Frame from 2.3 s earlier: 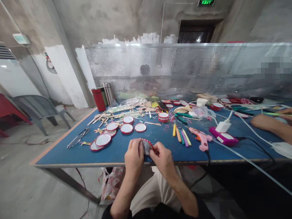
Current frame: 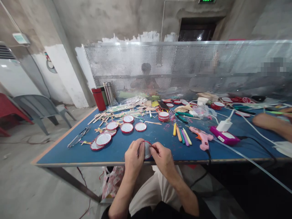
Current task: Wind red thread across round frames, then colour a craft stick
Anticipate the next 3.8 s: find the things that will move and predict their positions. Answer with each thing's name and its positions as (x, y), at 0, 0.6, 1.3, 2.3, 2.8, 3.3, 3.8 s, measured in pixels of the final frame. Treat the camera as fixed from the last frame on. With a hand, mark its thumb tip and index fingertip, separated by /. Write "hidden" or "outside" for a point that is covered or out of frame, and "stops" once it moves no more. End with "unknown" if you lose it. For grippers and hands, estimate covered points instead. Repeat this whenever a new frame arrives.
small red-rimmed round frame: (147, 150) (147, 150) hidden (153, 129) (144, 120) stops
left hand: (143, 144)/(145, 142) (142, 144)/(145, 142) (137, 142)/(132, 137) (147, 146)/(146, 149) (147, 146)/(147, 149) (149, 148)/(151, 144) (149, 149)/(151, 144)

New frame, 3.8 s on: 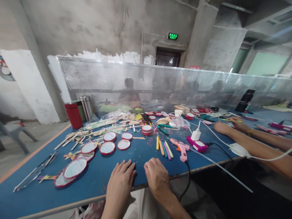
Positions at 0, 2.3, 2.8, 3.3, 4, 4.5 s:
red-rimmed round frame: hidden (151, 116) hidden hidden (135, 167) (135, 172)
left hand: (133, 170)/(135, 164) (124, 160)/(126, 169) unknown
right hand: (147, 165)/(146, 170) (150, 116)/(150, 115) unknown

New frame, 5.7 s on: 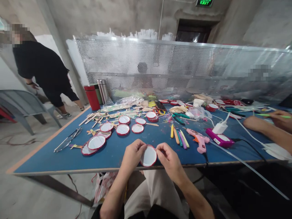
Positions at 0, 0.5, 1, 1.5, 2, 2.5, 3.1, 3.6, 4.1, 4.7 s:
left hand: (145, 145)/(145, 149) (141, 144)/(142, 145) (139, 143)/(141, 145) (143, 148)/(146, 143) (144, 149)/(146, 145) (143, 147)/(148, 144) (144, 148)/(147, 147) (144, 147)/(145, 149) (143, 147)/(145, 149) (143, 148)/(145, 143)
right hand: (156, 151)/(156, 154) (147, 168)/(144, 172) (151, 165)/(150, 166) (150, 152)/(147, 152) (150, 150)/(149, 153) (150, 152)/(149, 154) (149, 152)/(147, 154) (160, 121)/(162, 118) unknown

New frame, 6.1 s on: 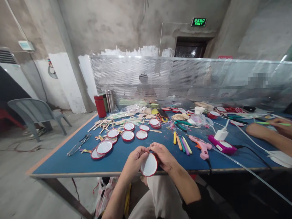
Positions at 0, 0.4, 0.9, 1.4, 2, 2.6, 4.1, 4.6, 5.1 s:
right hand: (149, 147)/(151, 149) (153, 147)/(157, 151) (157, 158)/(158, 162) (158, 171)/(157, 177) (154, 174)/(153, 178) (155, 176)/(153, 180) (160, 160)/(157, 162) stops

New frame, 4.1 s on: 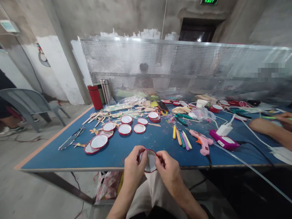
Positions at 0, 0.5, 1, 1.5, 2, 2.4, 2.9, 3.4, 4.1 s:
right hand: (157, 157)/(155, 158) (157, 157)/(154, 158) (158, 157)/(154, 158) (157, 157)/(154, 158) (158, 156)/(154, 158) (156, 151)/(157, 154) (164, 120)/(166, 117) (163, 119)/(165, 116) (147, 146)/(146, 148)

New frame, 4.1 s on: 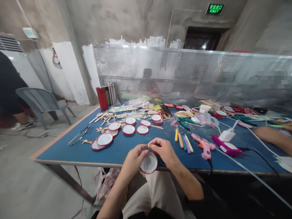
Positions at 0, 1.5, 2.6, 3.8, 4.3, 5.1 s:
thin yellow-green thread: hidden (154, 155) (157, 155) (152, 165) (151, 163) (152, 166)
left hand: (148, 150)/(150, 148) (148, 148)/(147, 153) (150, 152)/(150, 157) (147, 150)/(149, 151) (147, 149)/(149, 154) (151, 154)/(152, 156)
right hand: (149, 146)/(149, 148) (159, 159)/(158, 164) (163, 158)/(161, 162) (156, 177)/(152, 179) (155, 177)/(151, 178) (156, 159)/(153, 159)

